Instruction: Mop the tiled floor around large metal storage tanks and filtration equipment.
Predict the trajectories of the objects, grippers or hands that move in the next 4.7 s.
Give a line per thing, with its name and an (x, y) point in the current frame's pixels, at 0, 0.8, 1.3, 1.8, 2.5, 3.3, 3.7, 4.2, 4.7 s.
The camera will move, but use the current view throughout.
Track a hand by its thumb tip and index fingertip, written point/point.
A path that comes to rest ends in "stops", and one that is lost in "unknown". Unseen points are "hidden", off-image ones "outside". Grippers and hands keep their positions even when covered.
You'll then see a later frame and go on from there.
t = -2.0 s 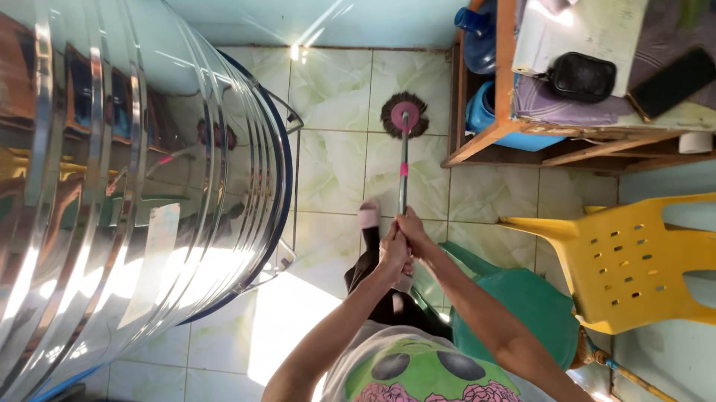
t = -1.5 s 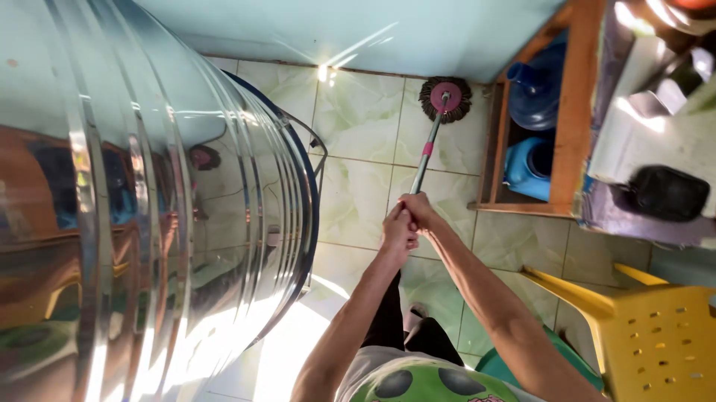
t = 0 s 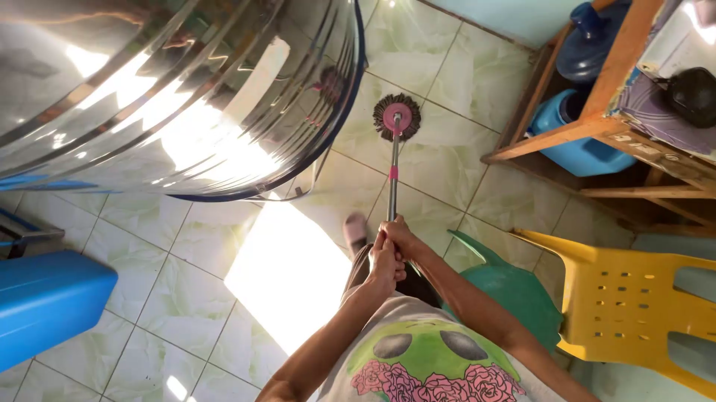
spin mop with pink head and metal handle: (394, 173) (335, 228) (326, 195) (321, 276) (371, 207) (295, 292) (283, 305) (329, 317) (360, 306)
left hand: (390, 237)/(388, 225) (340, 306)/(349, 300) (322, 262)/(330, 263) (286, 347)/(288, 351) (348, 264)/(352, 262) (255, 375)/(263, 363) (283, 370)/(285, 353) (355, 357)/(361, 367) (402, 358)/(399, 360)
right hand: (383, 221)/(386, 224) (343, 283)/(351, 261) (328, 246)/(336, 232) (298, 318)/(307, 313) (355, 246)/(358, 246) (289, 335)/(291, 340) (286, 335)/(291, 336) (352, 401)/(348, 391) (401, 380)/(396, 366)

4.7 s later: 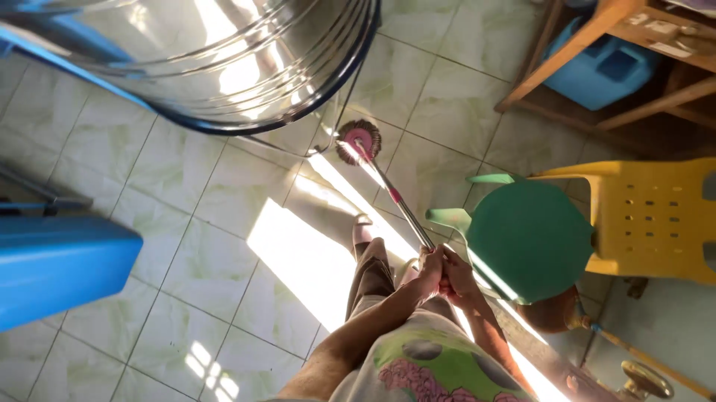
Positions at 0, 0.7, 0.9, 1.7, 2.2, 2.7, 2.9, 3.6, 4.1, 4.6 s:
spin mop with pink head and metal handle: (395, 195) (373, 138) (379, 142) (371, 106) (371, 207) (363, 255) (346, 248) (287, 262) (232, 225) (191, 216)
left hand: (439, 244)/(436, 250) (395, 194)/(404, 200) (407, 203)/(413, 207) (391, 163)/(387, 165) (413, 266)/(414, 267) (413, 288)/(424, 296) (391, 285)/(398, 290) (329, 299)/(338, 300) (265, 269)/(272, 270) (236, 247)/(242, 249)
right hand: (441, 256)/(434, 247) (401, 198)/(396, 191) (413, 212)/(410, 202) (386, 165)/(383, 156) (404, 290)/(401, 269) (408, 322)/(407, 306) (380, 322)/(380, 302) (320, 333)/(321, 307) (236, 295)/(249, 272) (206, 276)/(213, 254)

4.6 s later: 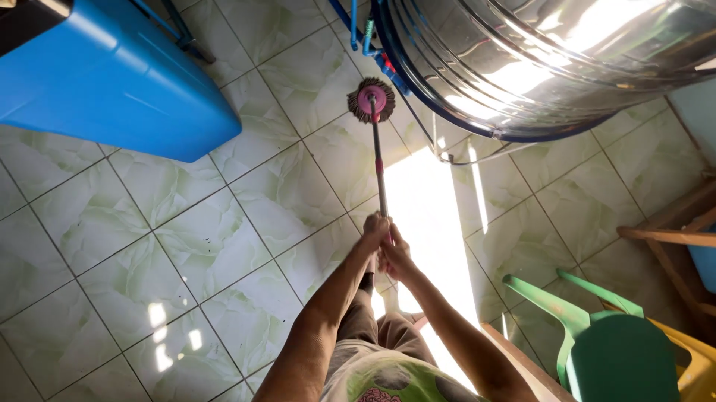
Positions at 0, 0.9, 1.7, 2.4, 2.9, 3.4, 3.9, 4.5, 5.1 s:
spin mop with pink head and metal handle: (379, 166) (380, 207) (325, 156) (293, 144) (284, 158) (327, 125) (289, 109) (250, 154) (302, 158)
left hand: (389, 217)/(387, 220) (385, 250)/(379, 240) (297, 206)/(303, 204) (237, 193)/(247, 182) (210, 197)/(218, 188) (259, 165)/(270, 166) (230, 158)/(241, 161) (176, 198)/(169, 213) (239, 194)/(244, 199)
right hand: (381, 238)/(390, 219) (368, 278)/(373, 283) (315, 200)/(308, 205) (265, 182)/(255, 189) (229, 190)/(234, 199) (267, 161)/(259, 171) (242, 163)/(251, 172) (189, 194)/(204, 198) (256, 186)/(262, 193)

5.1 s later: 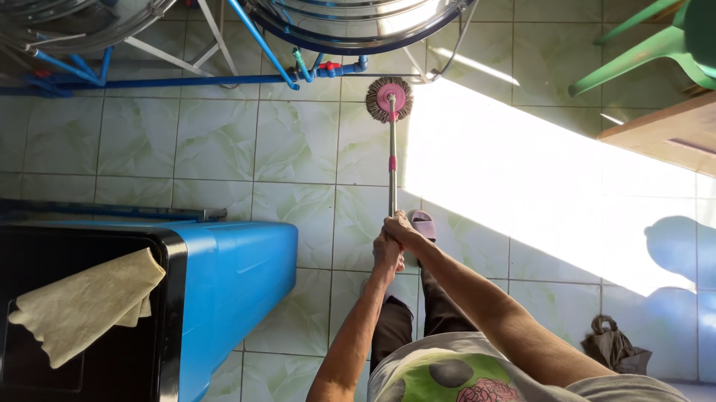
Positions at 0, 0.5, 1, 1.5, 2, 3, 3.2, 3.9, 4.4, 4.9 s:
spin mop with pink head and metal handle: (393, 164) (440, 202) (539, 88) (574, 119) (582, 110) (624, 55) (641, 58) outside outside outside
left hand: (392, 233)/(399, 232) (414, 268)/(421, 290) (515, 135)/(529, 139) (608, 173)/(567, 165) (608, 165)/(581, 162) (646, 106)/(615, 101) (657, 108)/(626, 105) (699, 5)/(679, 19) outside outside
right hand: (387, 221)/(393, 222) (413, 255)/(417, 256) (523, 132)/(510, 148) (583, 185)/(578, 183) (584, 171)/(583, 169) (629, 133)/(624, 115) (639, 126)/(633, 123) (690, 7)/(682, 10) outside outside

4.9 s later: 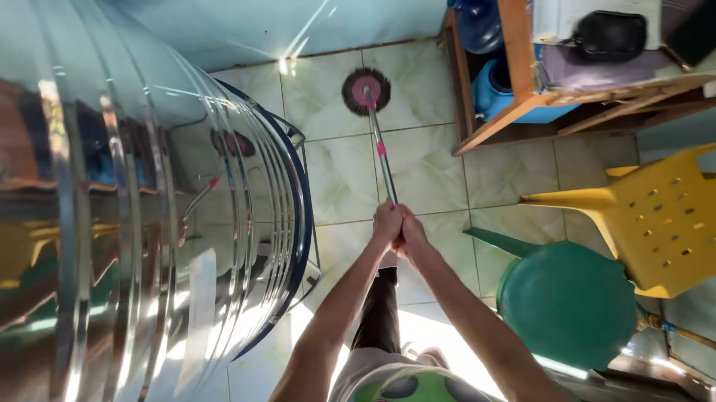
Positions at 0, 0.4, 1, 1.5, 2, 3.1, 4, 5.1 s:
spin mop with pink head and metal handle: (380, 148) (374, 114) (381, 223) (351, 144) (389, 266) (405, 324) (378, 347) (361, 293)
left hand: (400, 207)/(398, 208) (394, 167)/(389, 163) (416, 293)/(402, 278) (384, 191)/(379, 189) (436, 323)/(429, 314) (448, 391)/(441, 378) outside/(425, 388) (400, 332)/(394, 326)
right hand: (399, 204)/(394, 216) (395, 164)/(387, 175) (420, 299)/(414, 285) (387, 189)/(378, 186) (442, 335)/(433, 321) (452, 393)/outside outside (401, 331)/(400, 343)

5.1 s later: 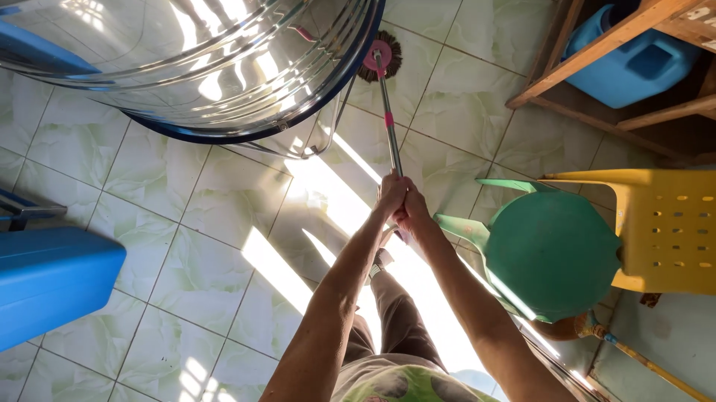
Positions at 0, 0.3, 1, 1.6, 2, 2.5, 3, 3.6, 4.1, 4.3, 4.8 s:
spin mop with pink head and metal handle: (388, 121) (393, 180) (415, 162) (430, 82) (390, 127) (379, 98) (379, 109) (378, 199) (366, 229) (379, 271) (389, 249)
left hand: (403, 178)/(398, 175) (400, 248)/(400, 246) (413, 207)/(412, 209) (439, 132)/(435, 132) (402, 188)/(406, 190) (394, 154)/(395, 157) (395, 171)/(393, 170) (412, 275)/(403, 260) (385, 283)/(389, 287) (386, 334)/(388, 327) (390, 301)/(384, 306)
right hand: (405, 177)/(398, 187) (404, 247)/(395, 264) (404, 208)/(402, 215) (425, 131)/(424, 139) (403, 190)/(395, 190) (390, 167)/(387, 152) (398, 174)/(389, 170) (411, 288)/(408, 269) (390, 289)/(377, 287) (387, 346)/(371, 345) (384, 313)/(377, 313)

